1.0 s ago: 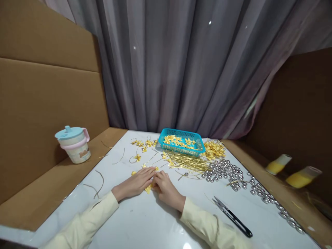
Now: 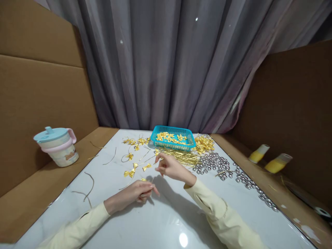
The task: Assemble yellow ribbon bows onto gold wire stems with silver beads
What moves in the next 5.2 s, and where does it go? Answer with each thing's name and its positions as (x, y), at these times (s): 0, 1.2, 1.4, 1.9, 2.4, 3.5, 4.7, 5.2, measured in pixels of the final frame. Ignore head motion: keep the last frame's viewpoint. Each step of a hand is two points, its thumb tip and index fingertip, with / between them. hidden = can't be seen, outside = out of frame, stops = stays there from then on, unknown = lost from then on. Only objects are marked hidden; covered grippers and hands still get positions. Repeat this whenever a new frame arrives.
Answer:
thin pale gold thread: (155, 176) (145, 176) (144, 179) (159, 192) (187, 190) (182, 178) (184, 181) (182, 179)
left hand: (155, 184)/(156, 196) (143, 167)/(152, 163) (143, 168)/(152, 163) (155, 186)/(152, 203) (195, 192)/(189, 202) (183, 175)/(183, 179) (188, 185)/(185, 188) (185, 179)/(184, 183)
right hand: (157, 170)/(157, 164) (140, 177)/(148, 177) (137, 181)/(146, 182) (166, 194)/(172, 198) (189, 198)/(190, 201) (186, 179)/(184, 186) (185, 179)/(188, 186) (181, 180)/(180, 185)

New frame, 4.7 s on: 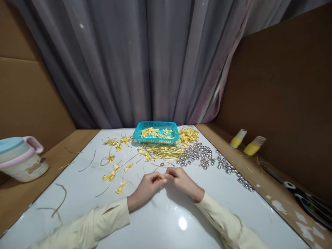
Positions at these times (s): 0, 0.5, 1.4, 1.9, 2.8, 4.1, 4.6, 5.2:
left hand: (167, 180)/(165, 184) (164, 175)/(164, 178) (163, 174)/(164, 177) (161, 174)/(162, 177) (161, 173)/(162, 177) (162, 176)/(163, 175) (162, 172)/(159, 181) (165, 171)/(160, 180)
right hand: (166, 175)/(168, 181) (161, 177)/(161, 181) (165, 174)/(161, 178) (167, 173)/(163, 176) (167, 174)/(161, 177) (168, 175)/(161, 179) (168, 174)/(161, 174) (168, 174)/(163, 177)

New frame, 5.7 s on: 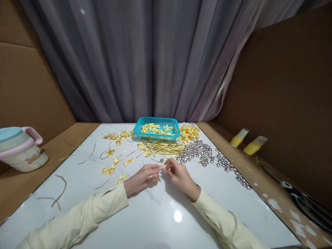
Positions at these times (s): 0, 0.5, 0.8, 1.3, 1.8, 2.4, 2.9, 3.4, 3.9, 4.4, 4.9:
thin pale gold thread: (162, 169) (164, 172) (165, 174) (165, 175) (166, 175) (163, 172) (162, 172) stops
left hand: (164, 167)/(165, 173) (163, 171)/(167, 176) (164, 173)/(167, 179) (164, 177)/(163, 186) (164, 178)/(165, 185) (164, 170)/(165, 176) (162, 168)/(162, 174) (161, 168)/(160, 173) (160, 168)/(161, 173) (159, 169)/(160, 174) (158, 170)/(159, 175)
right hand: (166, 170)/(164, 167) (165, 174)/(171, 164) (167, 175)/(171, 165) (166, 177)/(170, 167) (165, 176)/(169, 169) (162, 174)/(162, 178) (162, 172)/(163, 176) (162, 172)/(161, 179) (163, 170)/(160, 172) (163, 171)/(160, 174) (162, 171)/(157, 176)

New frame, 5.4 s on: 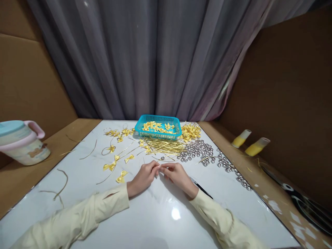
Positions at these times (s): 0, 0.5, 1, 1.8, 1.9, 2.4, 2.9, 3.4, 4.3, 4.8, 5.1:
left hand: (159, 166)/(159, 172) (161, 164)/(159, 170) (162, 164)/(159, 170) (160, 168)/(164, 166) (160, 170)/(164, 167) (159, 171)/(162, 169) (160, 171)/(162, 171) (159, 167)/(161, 171) (162, 169)/(162, 172) stops

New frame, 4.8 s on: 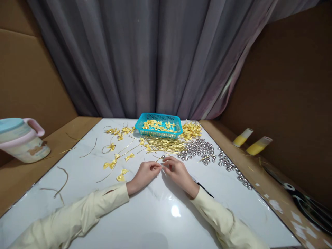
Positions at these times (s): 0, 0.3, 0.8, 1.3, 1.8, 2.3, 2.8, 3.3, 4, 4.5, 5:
right hand: (165, 167)/(161, 167) (166, 168)/(162, 171) (167, 168)/(161, 168) (166, 169)/(162, 173) (163, 169)/(161, 172) (169, 165)/(166, 164) (169, 167)/(162, 167) (169, 168)/(162, 168) (174, 166)/(167, 166) (168, 168)/(163, 171) (168, 168)/(170, 175)

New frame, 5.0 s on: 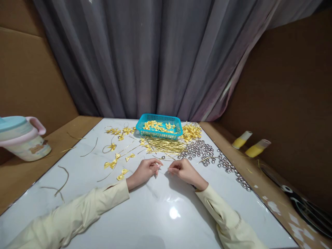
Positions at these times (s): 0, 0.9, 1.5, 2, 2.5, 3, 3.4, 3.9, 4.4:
thin pale gold thread: (165, 168) (167, 171) (167, 171) (167, 173) (166, 175) (163, 171) (162, 181) (166, 172) (164, 183)
left hand: (162, 166)/(163, 167) (169, 175)/(170, 170) (166, 171)/(164, 177) (166, 172)/(163, 178) (164, 174)/(162, 179) (164, 171)/(161, 177) (168, 214)/(163, 216) (159, 217)/(149, 222) (150, 189)/(150, 179)
right hand: (169, 169)/(170, 175) (168, 171)/(172, 177) (169, 173)/(163, 172) (174, 176)/(170, 180) (173, 177)/(167, 182) (165, 166)/(158, 179) (156, 157)/(155, 163) (170, 139)/(169, 143) (181, 138)/(178, 143)

